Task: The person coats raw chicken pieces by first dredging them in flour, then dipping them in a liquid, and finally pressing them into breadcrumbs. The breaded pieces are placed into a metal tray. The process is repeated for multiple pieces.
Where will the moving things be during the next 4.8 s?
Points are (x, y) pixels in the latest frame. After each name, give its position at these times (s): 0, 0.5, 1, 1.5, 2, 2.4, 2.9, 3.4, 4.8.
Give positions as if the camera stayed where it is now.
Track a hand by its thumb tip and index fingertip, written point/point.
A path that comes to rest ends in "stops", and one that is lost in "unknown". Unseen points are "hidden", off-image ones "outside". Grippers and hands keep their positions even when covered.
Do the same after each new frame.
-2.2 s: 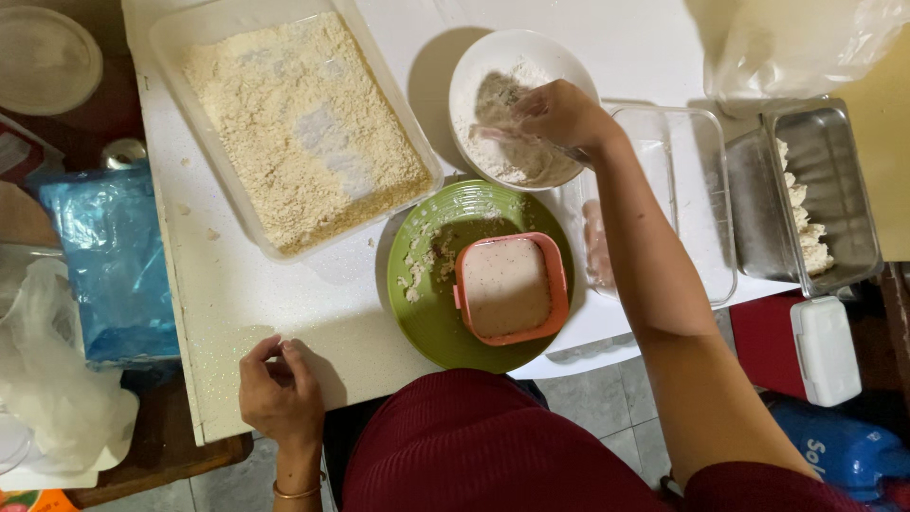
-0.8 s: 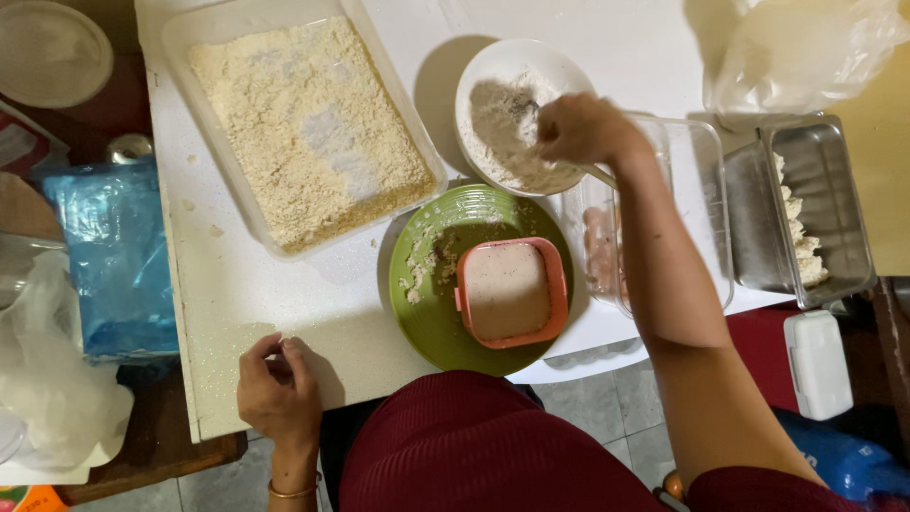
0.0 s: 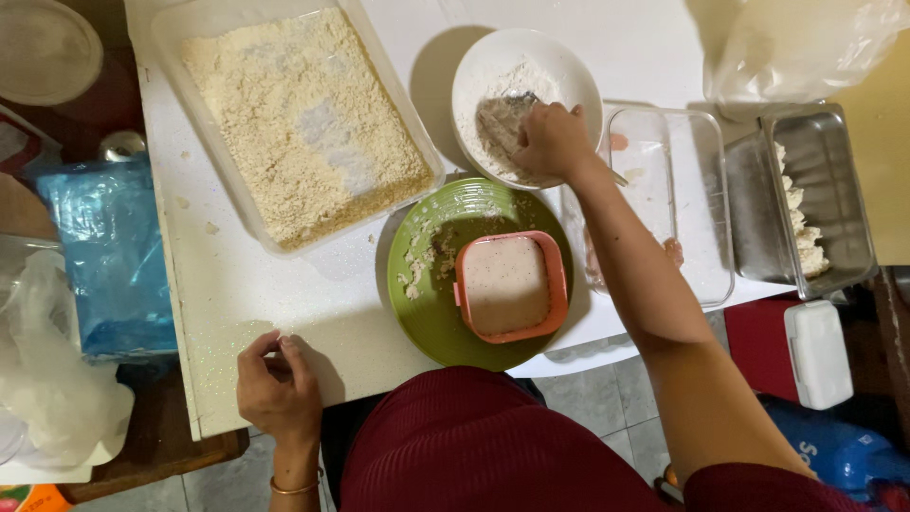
raw chicken strip: (520, 139) (539, 125) (501, 279) (521, 278) (489, 294) (524, 270) (529, 269) (279, 146) (256, 99)
right hand: (527, 153)/(529, 153) (557, 135)/(565, 117) (508, 287)/(506, 276) (523, 275)/(524, 264) (493, 307)/(486, 294) (534, 282)/(530, 261) (540, 267)/(541, 244) (285, 132)/(283, 113) (232, 71)/(240, 75)

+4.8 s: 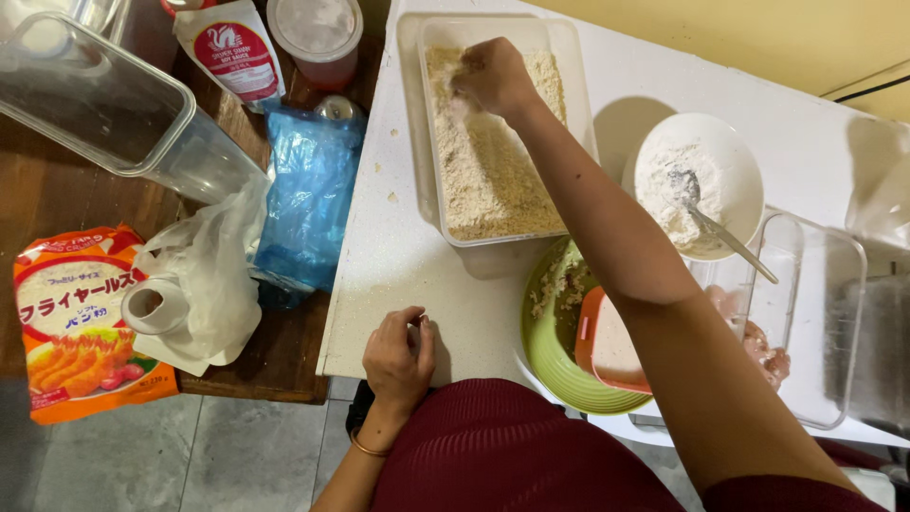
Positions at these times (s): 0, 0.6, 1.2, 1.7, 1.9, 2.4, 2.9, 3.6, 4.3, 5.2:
raw chicken strip: (458, 105) (446, 120) (453, 102) (447, 107) (444, 109) (450, 130) (455, 151) (496, 162) (503, 153) (482, 147)
right hand: (452, 78)/(455, 83) (468, 228)/(471, 208) (455, 92)/(475, 96) (490, 172)/(514, 182) (467, 226)/(469, 216) (440, 122)/(440, 102) (461, 173)/(468, 135) (495, 127)/(498, 133) (524, 93)/(501, 128) (507, 105)/(482, 120)

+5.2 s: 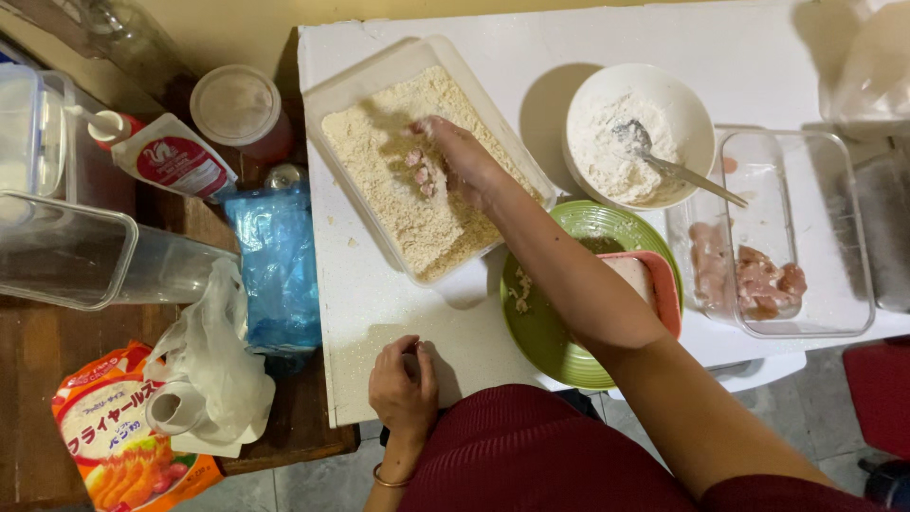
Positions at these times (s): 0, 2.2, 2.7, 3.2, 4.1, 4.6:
raw chicken strip: (422, 168) outside hidden hidden hidden hidden
raw chicken strip: (728, 165) (728, 165) (728, 165) (728, 165) (728, 165) (701, 179)
right hand: (433, 121)/(416, 142) outside/(893, 239) outside (428, 167)/(409, 138) (545, 175)/(550, 147) (697, 184)/(709, 179)

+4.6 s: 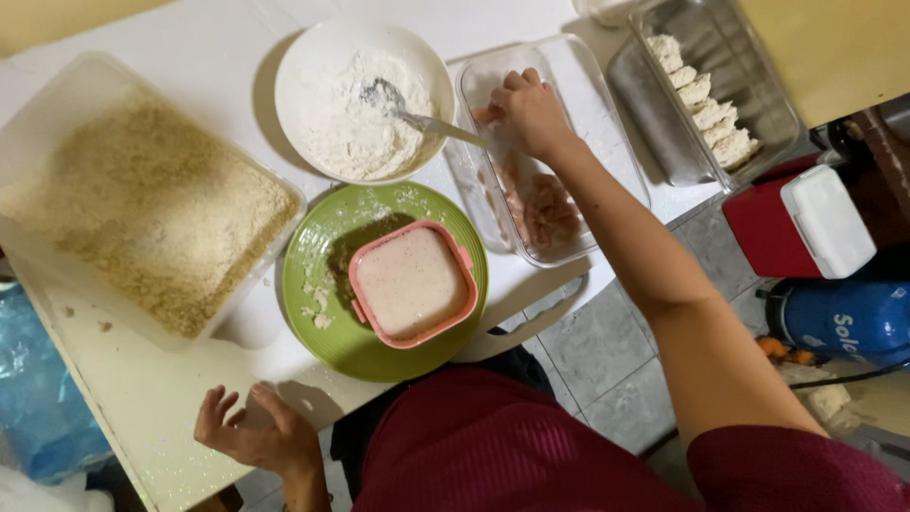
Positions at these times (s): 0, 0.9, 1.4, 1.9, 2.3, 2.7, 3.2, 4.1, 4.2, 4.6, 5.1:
raw chicken strip: (486, 114) (416, 270) (423, 294) (413, 296) (412, 283) (399, 283) (420, 267) (358, 109) (354, 130) (361, 134) (344, 97)
left hand: (258, 390)/(217, 396) (265, 387)/(225, 388) (280, 383)/(250, 376) (289, 384)/(262, 374) (290, 386)/(262, 375) (291, 384)/(263, 375) (290, 382)/(260, 374) (282, 381)/(250, 379) (283, 380)/(248, 380) (287, 381)/(252, 375) (289, 381)/(255, 375)
right hand: (486, 119)/(496, 110) (414, 279)/(406, 266) (435, 312)/(428, 303) (425, 315)/(407, 292) (424, 281)/(415, 261) (399, 296)/(395, 281) (429, 278)/(416, 254) (348, 108)/(350, 106) (375, 144)/(377, 153) (351, 109)/(364, 101) (354, 68)/(357, 60)

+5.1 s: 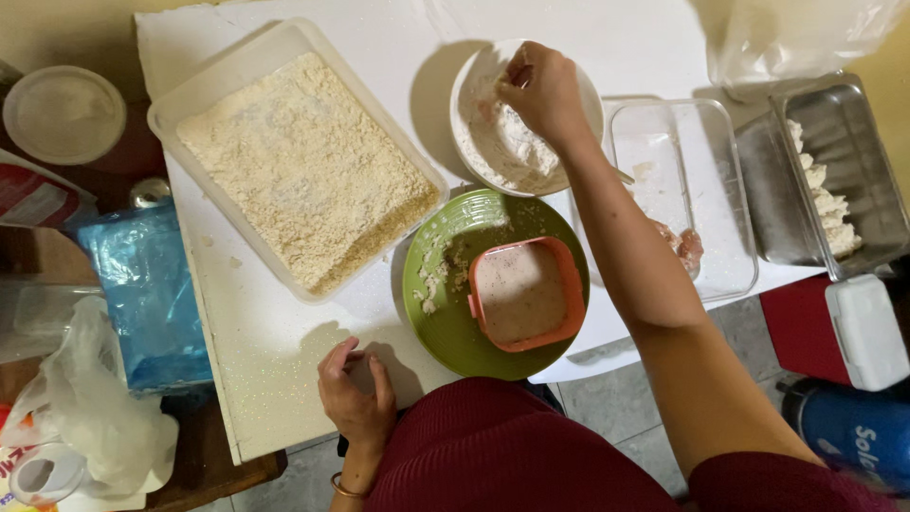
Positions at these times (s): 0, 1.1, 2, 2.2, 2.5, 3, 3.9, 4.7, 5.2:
raw chicken strip: (488, 108) (495, 146) (489, 114) (487, 108) (487, 108) (500, 97) (487, 133) (494, 137) (493, 139)
right hand: (504, 85)/(509, 78) (490, 141)/(500, 140) (513, 123)/(510, 131) (497, 172)/(489, 169) (532, 160)/(530, 162) (500, 98)/(497, 96) (491, 147)/(476, 121) (506, 138)/(489, 133) (530, 112)/(524, 93)

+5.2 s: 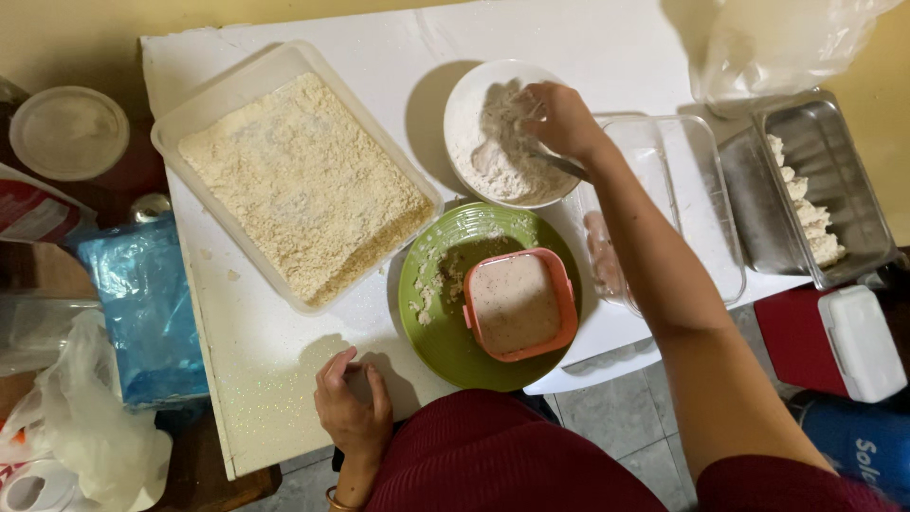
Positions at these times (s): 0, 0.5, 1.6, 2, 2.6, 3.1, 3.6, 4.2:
raw chicken strip: (486, 155) (492, 149) (521, 136) (523, 151) (515, 289) (514, 311) (529, 314) (525, 309)
left hand: (371, 366)/(349, 350) (371, 366)/(349, 350) (372, 366)/(350, 350) (370, 363)/(351, 351) (374, 361)/(354, 351) (376, 362)/(357, 350) (341, 379)/(323, 366) (340, 375)/(320, 360)
right hand: (522, 129)/(515, 111) (494, 160)/(493, 148) (516, 129)/(518, 138) (532, 159)/(529, 144) (518, 307)/(526, 294) (513, 320)/(513, 314) (540, 330)/(538, 309) (545, 316)/(553, 301)

